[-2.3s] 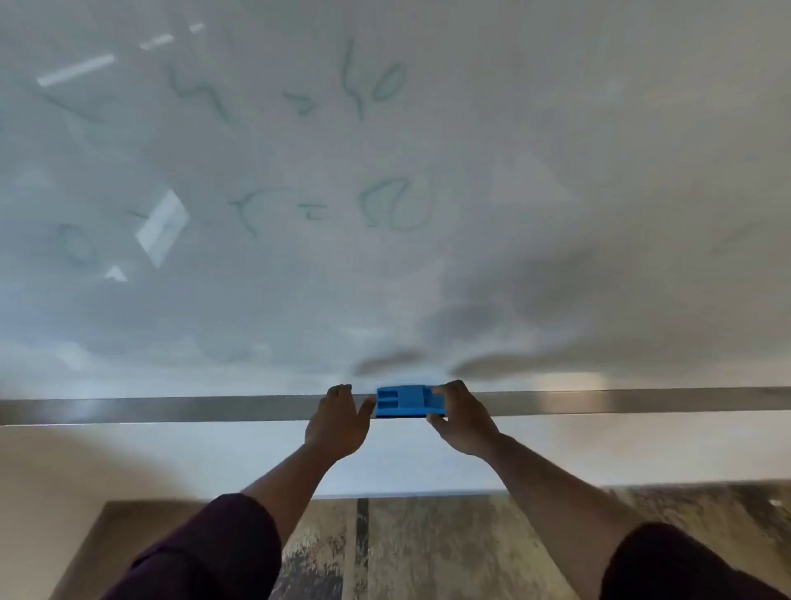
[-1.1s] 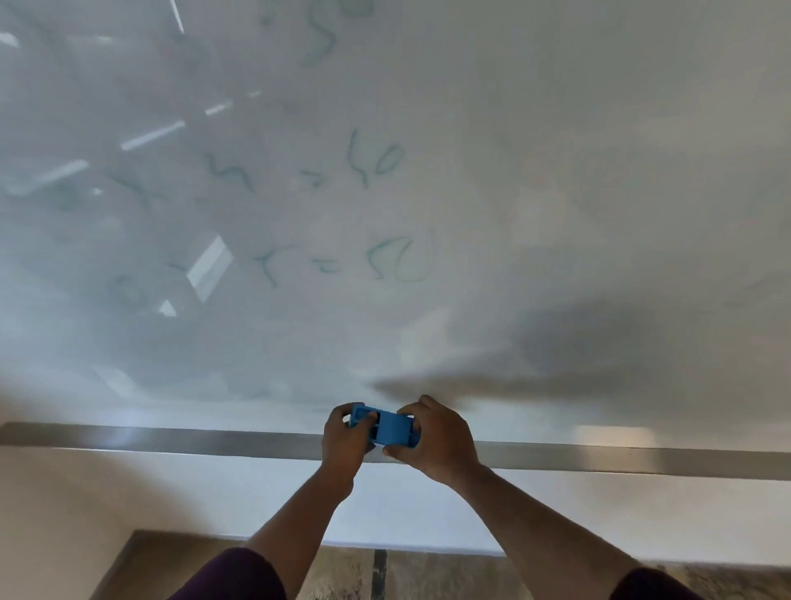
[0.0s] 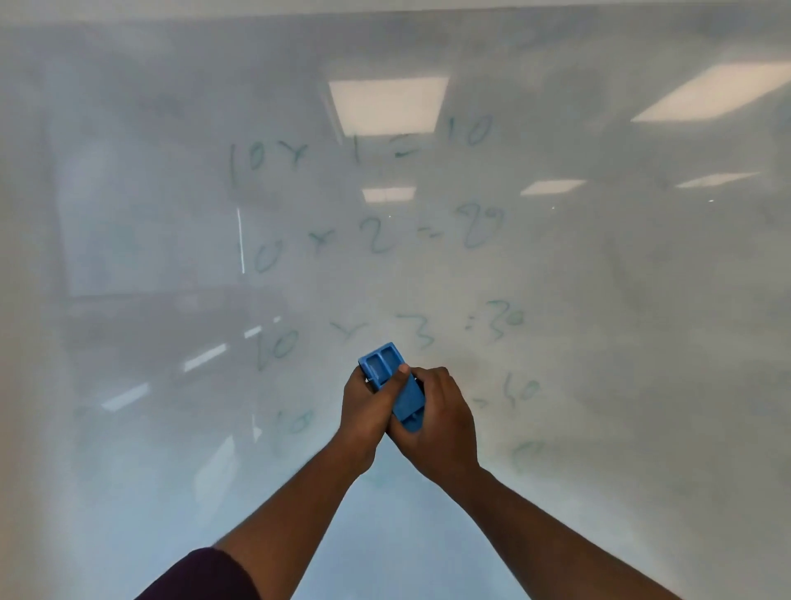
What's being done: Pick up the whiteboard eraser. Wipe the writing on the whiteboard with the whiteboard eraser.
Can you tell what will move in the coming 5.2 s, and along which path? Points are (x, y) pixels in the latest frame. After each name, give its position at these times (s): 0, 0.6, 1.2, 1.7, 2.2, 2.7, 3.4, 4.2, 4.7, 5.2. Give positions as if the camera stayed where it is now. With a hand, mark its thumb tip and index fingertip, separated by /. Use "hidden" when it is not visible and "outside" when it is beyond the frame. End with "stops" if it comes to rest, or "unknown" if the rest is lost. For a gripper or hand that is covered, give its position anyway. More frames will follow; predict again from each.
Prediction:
blue whiteboard eraser: (397, 386) (431, 202) (352, 156) (325, 119) (265, 124) (215, 199) (373, 124) (447, 134) (487, 144) (346, 197)
left hand: (404, 360)/(391, 359) (296, 264)/(276, 246) (259, 266)/(236, 226) (257, 265)/(235, 225) (237, 280)/(207, 240) (234, 281)/(206, 241) (231, 279)/(205, 242) (283, 277)/(259, 238) (278, 279)/(253, 242) (239, 294)/(210, 258)
right hand: (384, 405)/(408, 372) (427, 219)/(455, 184) (364, 166)/(389, 130) (320, 141)/(347, 107) (255, 163)/(268, 119) (232, 211)/(221, 164) (356, 151)/(379, 111) (449, 159)/(472, 119) (461, 169)/(499, 138) (336, 240)/(339, 198)

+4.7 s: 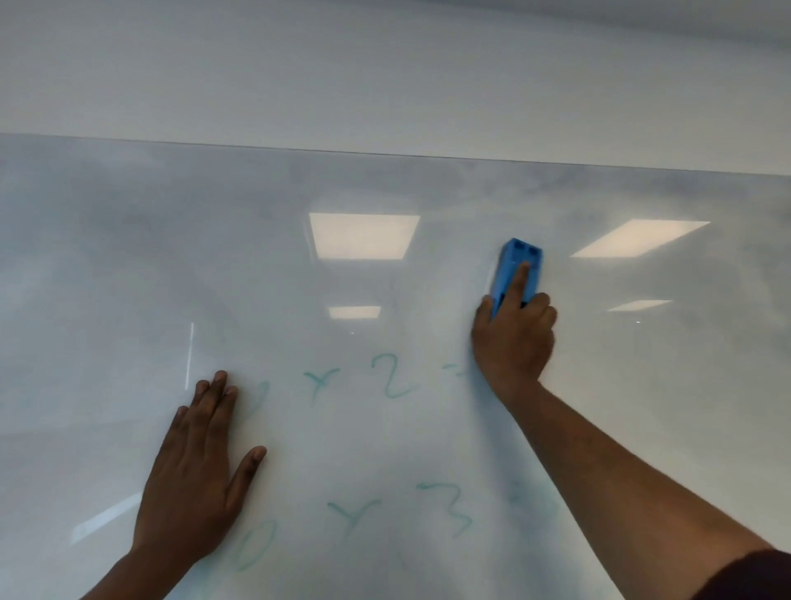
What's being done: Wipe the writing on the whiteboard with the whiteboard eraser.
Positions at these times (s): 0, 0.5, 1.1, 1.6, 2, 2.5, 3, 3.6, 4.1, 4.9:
blue whiteboard eraser: (515, 277) (362, 331) (298, 347) (298, 327) (308, 356) (285, 481) outside outside outside (452, 438)
left hand: (258, 443)/(227, 386) (195, 468)/(159, 410) (173, 504)/(139, 438) (143, 551)/(112, 479) (134, 562)/(106, 488) outside/(95, 542) outside/(87, 591) outside outside (242, 523)/(221, 459)
right hand: (489, 302)/(528, 272) (344, 385)/(352, 333) (310, 373)/(312, 320) (286, 359)/(304, 306) (295, 386)/(314, 334) (276, 558)/(259, 507) outside outside outside (416, 481)/(441, 430)

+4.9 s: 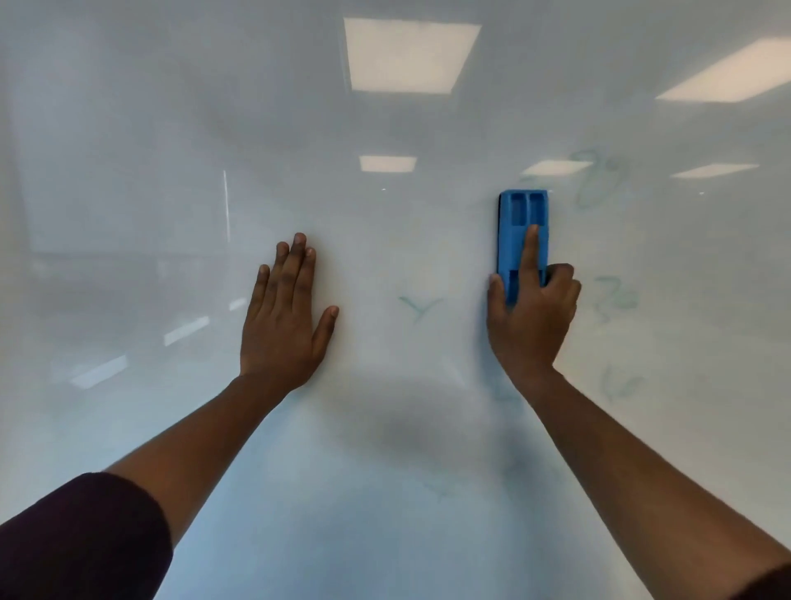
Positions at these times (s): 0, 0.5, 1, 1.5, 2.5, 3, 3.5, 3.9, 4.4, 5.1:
blue whiteboard eraser: (523, 245) (464, 245) (445, 220) (524, 217) (581, 155) (503, 17) (486, 309) (531, 298) (570, 309) (609, 343)
left hand: (326, 304)/(303, 250) (330, 301)/(308, 248) (387, 277)/(359, 223) (410, 298)/(389, 247) (426, 306)/(411, 253) (431, 284)/(415, 230) (413, 286)/(406, 239) (440, 330)/(434, 283) (474, 342)/(466, 297) (472, 359)/(461, 315)
right hand: (480, 283)/(513, 236) (461, 271)/(484, 222) (474, 238)/(478, 187) (536, 241)/(545, 189) (597, 197)/(627, 134) (512, 46)/outside (510, 312)/(497, 280) (542, 314)/(529, 275) (596, 319)/(563, 309) (633, 349)/(608, 330)

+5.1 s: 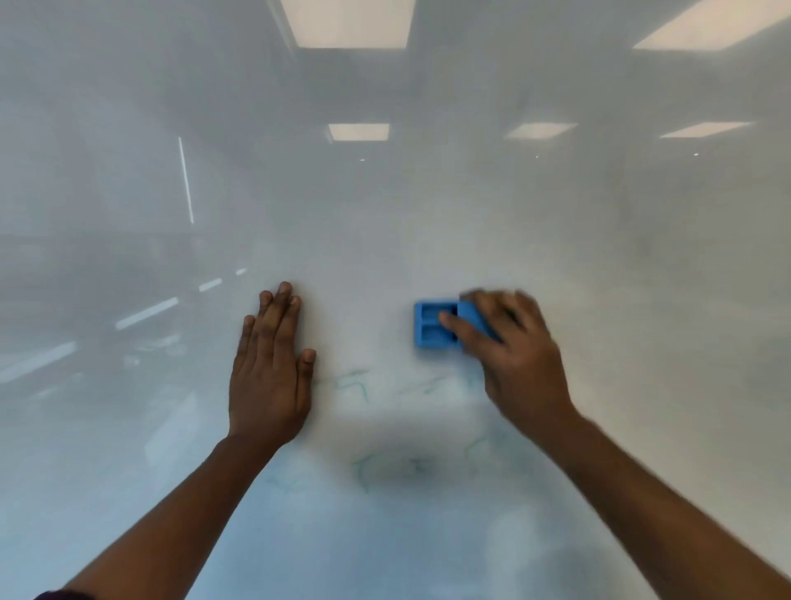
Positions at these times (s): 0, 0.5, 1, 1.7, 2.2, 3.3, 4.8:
blue whiteboard eraser: (459, 324) (516, 298) (490, 426) (423, 483) (328, 489) (288, 415) (398, 351)
left hand: (302, 347)/(287, 297) (265, 386)/(244, 336) (264, 393)/(248, 341) (249, 392)/(228, 340) (222, 394)/(206, 341) (192, 385)/(170, 337) (199, 421)/(187, 372)
right hand: (487, 329)/(455, 309) (528, 336)/(523, 296) (505, 454)/(502, 415) (440, 506)/(456, 471) (317, 510)/(344, 474) (308, 449)/(283, 415) (406, 372)/(406, 325)

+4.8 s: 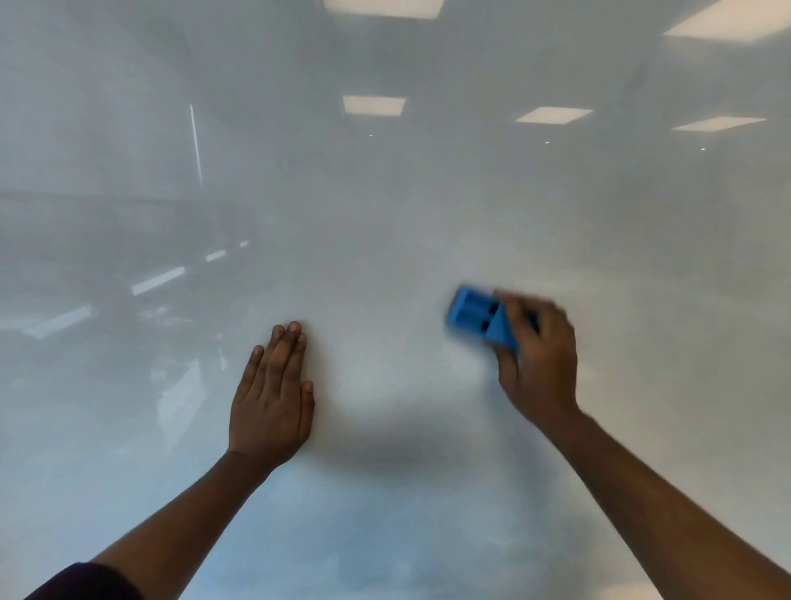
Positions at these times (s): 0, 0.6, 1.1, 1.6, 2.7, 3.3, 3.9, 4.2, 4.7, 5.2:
blue whiteboard eraser: (491, 318) (534, 314) (540, 419) (538, 428) (748, 150) outside outside outside outside outside
left hand: (299, 376)/(291, 329) (361, 331)/(353, 278) (392, 323)/(378, 269) (467, 314)/(459, 262) (642, 234)/(645, 175) outside outside outside outside outside
right hand: (496, 338)/(503, 293) (535, 330)/(549, 282) (563, 397)/(545, 373) (555, 424)/(541, 400) (729, 189)/(774, 134) outside outside outside outside outside

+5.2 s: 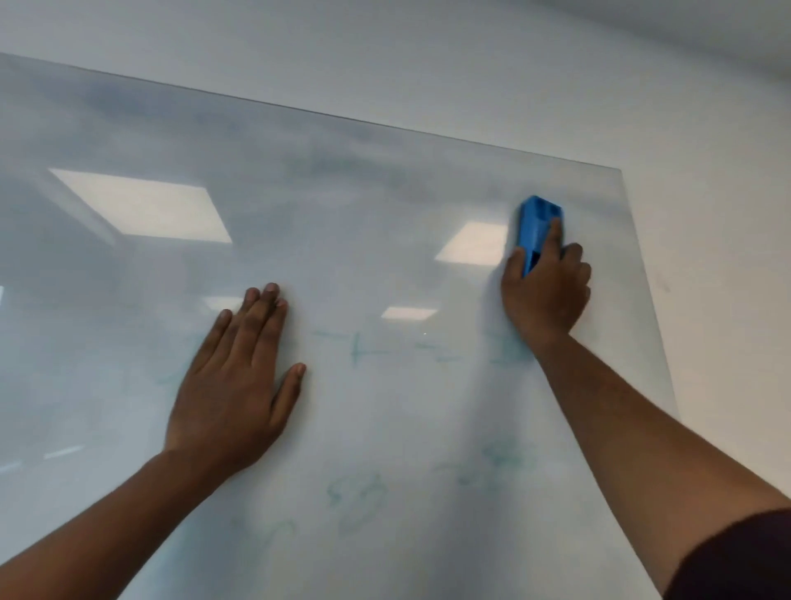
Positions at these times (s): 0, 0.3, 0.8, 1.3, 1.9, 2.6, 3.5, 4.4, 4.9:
blue whiteboard eraser: (539, 238) (418, 290) (544, 331) (515, 341) (190, 401) (238, 304) outside (396, 549) (438, 581)
left hand: (293, 365)/(274, 302) (294, 364)/(271, 301) (164, 420)/(122, 348) (92, 444)/(53, 366) (59, 460)/(28, 375) outside outside/(14, 540) outside/(207, 522) outside/(216, 534)
right hand: (522, 250)/(562, 224) (444, 301)/(450, 248) (526, 346)/(568, 319) (473, 356)/(521, 329) (226, 421)/(230, 354) (233, 333)/(265, 274) outside (395, 595)/(402, 525) outside/(448, 595)

